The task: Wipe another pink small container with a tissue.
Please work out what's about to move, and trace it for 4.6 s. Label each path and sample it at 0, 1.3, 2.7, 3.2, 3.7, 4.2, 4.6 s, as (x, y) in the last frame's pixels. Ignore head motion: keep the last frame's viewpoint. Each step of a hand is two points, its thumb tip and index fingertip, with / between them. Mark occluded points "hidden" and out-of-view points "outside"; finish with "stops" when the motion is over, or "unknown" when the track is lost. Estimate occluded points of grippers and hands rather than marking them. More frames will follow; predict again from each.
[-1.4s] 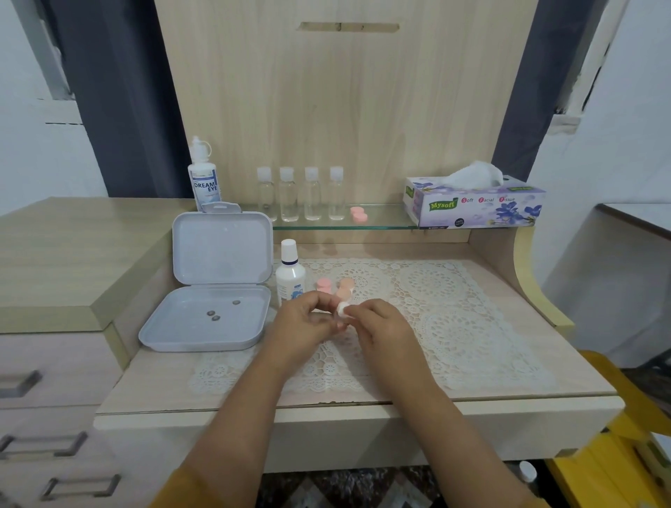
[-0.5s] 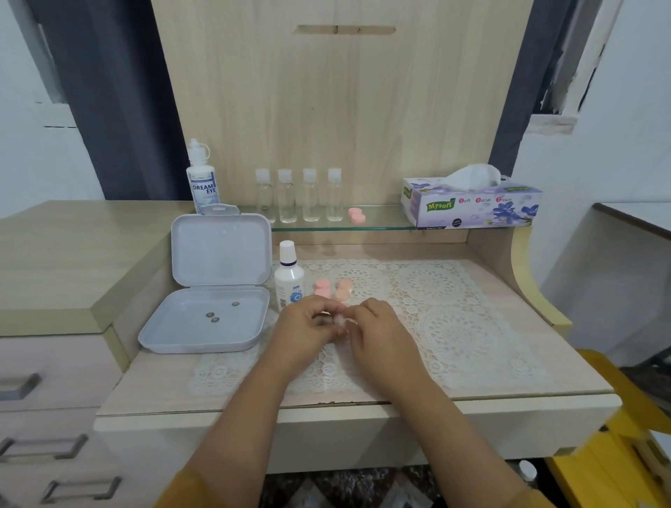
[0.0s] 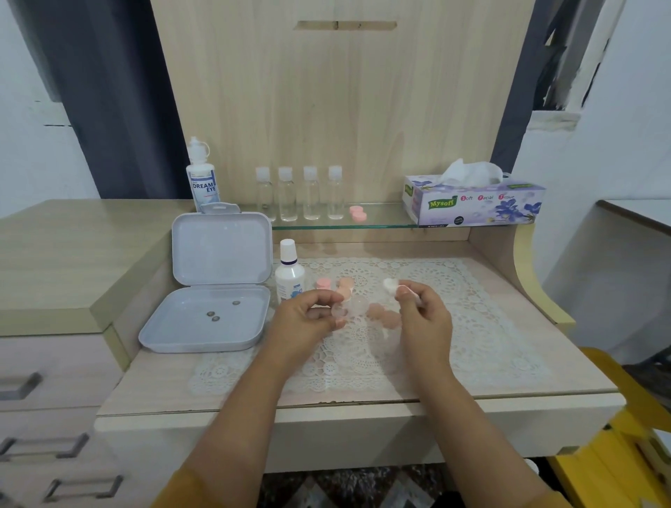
small white tissue wad: (392, 286) (345, 318) (348, 316) (359, 299) (364, 305) (361, 302) (383, 290)
right hand: (404, 288)/(395, 283) (346, 317)/(335, 310) (350, 313)/(344, 314) (365, 306)/(360, 295) (369, 303)/(357, 303) (367, 306)/(355, 311) (390, 295)/(384, 289)

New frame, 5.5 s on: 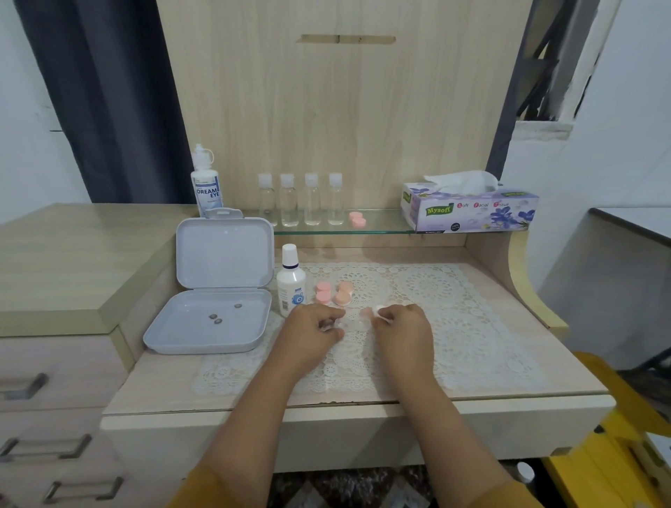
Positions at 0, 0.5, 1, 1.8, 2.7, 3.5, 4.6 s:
small white tissue wad: (381, 312) (385, 302) (369, 295) (282, 328) (58, 461) outside hidden
left hand: (342, 329)/(344, 307) (336, 310)/(340, 309) (316, 311)/(334, 301) (280, 331)/(283, 338) (41, 464)/(41, 475) outside (213, 342)/(218, 358)
right hand: (380, 312)/(382, 310) (386, 304)/(384, 295) (377, 301)/(371, 291) (292, 329)/(284, 319) (102, 408)/(87, 409) outside (269, 315)/(253, 311)

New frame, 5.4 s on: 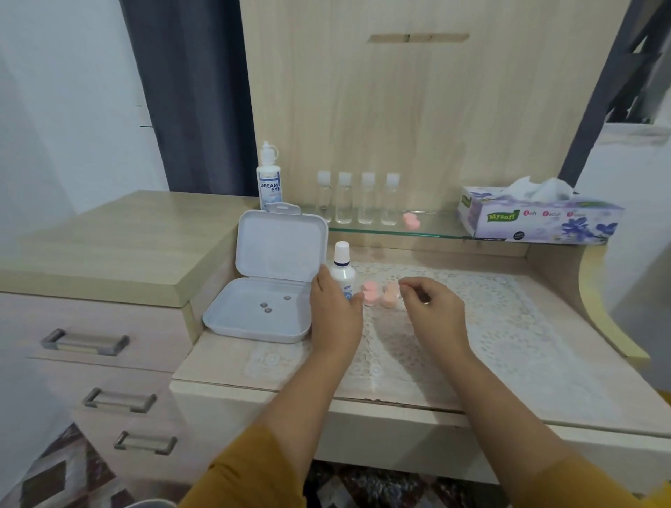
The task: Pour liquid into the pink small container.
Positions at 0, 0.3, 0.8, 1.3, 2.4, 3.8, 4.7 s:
white solution bottle with blue neck ring: (342, 281) (343, 280) (349, 282) (350, 282) (351, 282) (368, 288) (371, 293)
white bottle cap: (342, 251) (345, 250) (352, 253) (355, 251) (406, 293) (410, 297) (410, 297)
left hand: (359, 293)/(331, 267) (352, 288)/(340, 271) (360, 293)/(351, 274) (362, 292)/(352, 270) (361, 295)/(349, 272) (372, 305)/(366, 269) (364, 310)/(371, 276)
right hand: (405, 287)/(396, 281) (336, 258)/(352, 247) (346, 252)/(346, 236) (350, 253)/(361, 226) (405, 298)/(404, 285) (425, 308)/(426, 296) (424, 309)/(423, 300)

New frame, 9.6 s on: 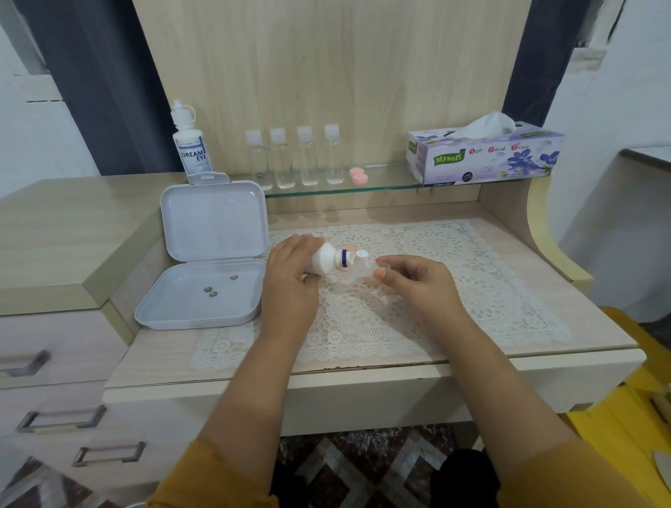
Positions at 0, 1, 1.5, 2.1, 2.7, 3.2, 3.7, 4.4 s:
white solution bottle with blue neck ring: (323, 259) (323, 258) (321, 256) (331, 251) (344, 258) (344, 255) (343, 255) (335, 249)
left hand: (310, 277)/(320, 243) (309, 277)/(320, 243) (323, 277)/(317, 238) (334, 274)/(337, 236) (340, 273)/(355, 243) (337, 269)/(351, 241) (331, 268)/(347, 238) (341, 270)/(339, 230)

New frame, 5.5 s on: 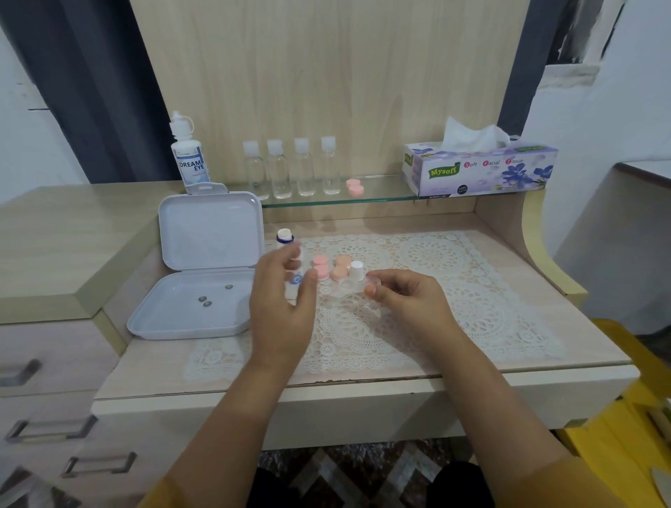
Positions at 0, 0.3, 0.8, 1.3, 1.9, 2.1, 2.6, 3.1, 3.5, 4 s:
translucent pink lens case lid: (381, 300) (381, 300) (381, 300) (381, 300) (381, 300) (381, 300) (383, 298) (368, 278) (363, 283) (363, 284)
left hand: (313, 272)/(299, 245) (356, 301)/(347, 276) (352, 299)/(352, 288) (350, 297)/(352, 283) (344, 295)/(345, 288) stops
right hand: (362, 286)/(362, 277) (363, 288)/(362, 279) (361, 291)/(359, 282) (360, 291)/(362, 276) (392, 290)/(392, 274) (385, 295)/(382, 286) (386, 297)/(387, 293) (364, 279)/(363, 272) (360, 285)/(356, 272) (363, 288)/(351, 272)

